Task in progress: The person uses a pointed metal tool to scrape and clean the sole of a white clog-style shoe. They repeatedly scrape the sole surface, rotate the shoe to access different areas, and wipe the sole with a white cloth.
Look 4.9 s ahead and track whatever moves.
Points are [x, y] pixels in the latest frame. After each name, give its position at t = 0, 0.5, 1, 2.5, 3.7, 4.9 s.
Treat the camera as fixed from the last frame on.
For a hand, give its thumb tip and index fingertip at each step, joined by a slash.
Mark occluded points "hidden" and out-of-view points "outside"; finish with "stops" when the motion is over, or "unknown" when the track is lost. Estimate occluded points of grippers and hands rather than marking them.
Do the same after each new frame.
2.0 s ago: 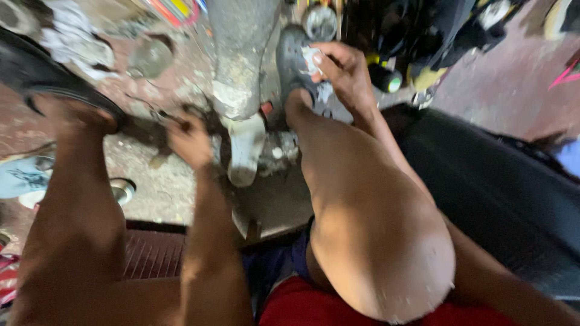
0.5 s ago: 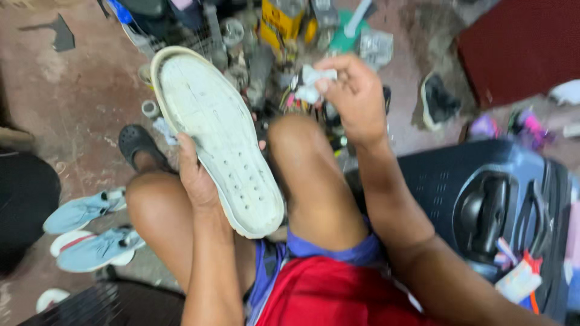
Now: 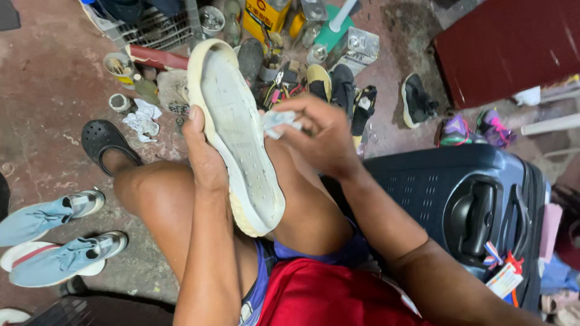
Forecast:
white shoe sole: [236, 138] [223, 144] [223, 148] [223, 149] [194, 132] [205, 126]
small white cloth: [279, 122] [210, 80] [235, 126] [210, 85] hidden [236, 107]
left hand: [191, 108]/[234, 87] [174, 115]/[211, 91] [182, 111]/[219, 89] [178, 122]/[212, 93] [164, 126]/[188, 89] [159, 119]/[200, 80]
right hand: [278, 128]/[278, 110] [219, 99]/[218, 87] [219, 114]/[219, 106] [212, 99]/[212, 88] [234, 148]/[229, 135] [231, 113]/[228, 100]

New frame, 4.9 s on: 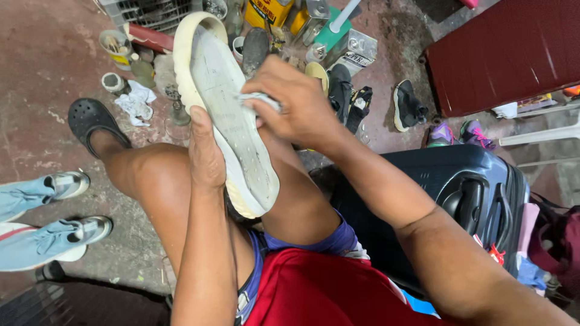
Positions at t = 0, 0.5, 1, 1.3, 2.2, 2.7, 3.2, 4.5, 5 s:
white shoe sole: [225, 116] [194, 82] [194, 76] [197, 78] [198, 75] [175, 89] [207, 161] [243, 175] [241, 173]
small white cloth: [258, 100] [276, 103] [275, 110] [275, 114] [267, 146] [271, 108] [281, 121] [277, 171] [256, 196]
left hand: [184, 104]/[222, 70] [169, 107]/[209, 50] [169, 111]/[210, 52] [144, 82]/[213, 44] [169, 109]/[228, 48] [283, 152]/[253, 93] [283, 153]/[262, 102] [271, 130]/[252, 109] [284, 130]/[247, 111]
right hand: [252, 106]/[251, 92] [272, 116]/[268, 103] [265, 156]/[263, 148] [263, 123]/[263, 110] [264, 144]/[263, 135] [275, 116]/[278, 107] [281, 124]/[283, 117] [271, 179]/[272, 167] [262, 194]/[261, 181]

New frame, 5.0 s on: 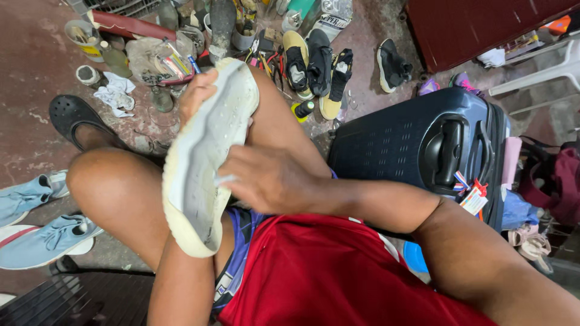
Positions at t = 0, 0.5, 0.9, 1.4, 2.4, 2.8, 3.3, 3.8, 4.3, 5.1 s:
white shoe sole: [208, 156] [220, 151] [220, 145] [212, 142] [207, 152] [207, 140] [181, 151] [149, 120] [196, 69] [209, 84]
small white cloth: [225, 179] [235, 169] [231, 183] [234, 161] [259, 140] [231, 168] [251, 167] [286, 108] hidden hidden
left hand: [252, 105]/[203, 86] [258, 101]/[222, 79] [260, 98]/[223, 76] [249, 94]/[215, 76] [236, 96]/[197, 87] [220, 91]/[200, 75] [224, 98]/[178, 77] [205, 113]/[167, 73] [223, 94]/[201, 57] [246, 76]/[201, 45]
right hand: [232, 176]/[228, 163] [229, 187]/[227, 178] [225, 193]/[222, 182] [231, 171]/[230, 158] [246, 151]/[242, 143] [225, 172]/[228, 163] [253, 168]/[245, 161] [284, 108]/[285, 104] [278, 141]/[280, 132] [281, 141]/[282, 130]

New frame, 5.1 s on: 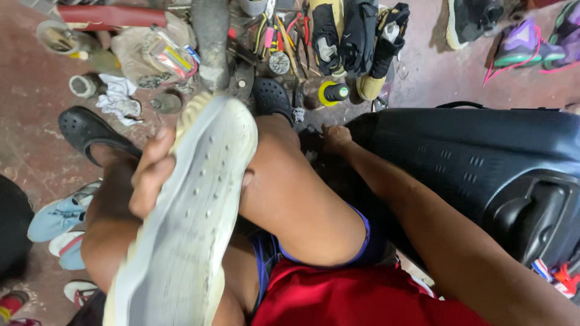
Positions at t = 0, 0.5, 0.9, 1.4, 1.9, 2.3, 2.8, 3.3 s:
white shoe sole: [186, 222] [178, 316] outside outside outside outside outside [194, 325]
pointed metal tool: hidden [333, 109] [308, 101] [232, 192] [234, 202] [230, 200] [232, 215] [235, 211]
left hand: [248, 167]/[163, 163] [190, 235]/[149, 236] [164, 277]/[112, 286] [168, 276]/[139, 279] [165, 275]/[134, 278] [175, 278]/[131, 294] [176, 278]/[136, 289] [183, 263]/[130, 283]
right hand: [320, 144]/[321, 127] [327, 109]/[336, 103] [302, 119]/[304, 104] [228, 214]/[260, 191] [229, 224]/[252, 193] [229, 222]/[254, 195] [229, 231]/[256, 207] [235, 231]/[259, 206]

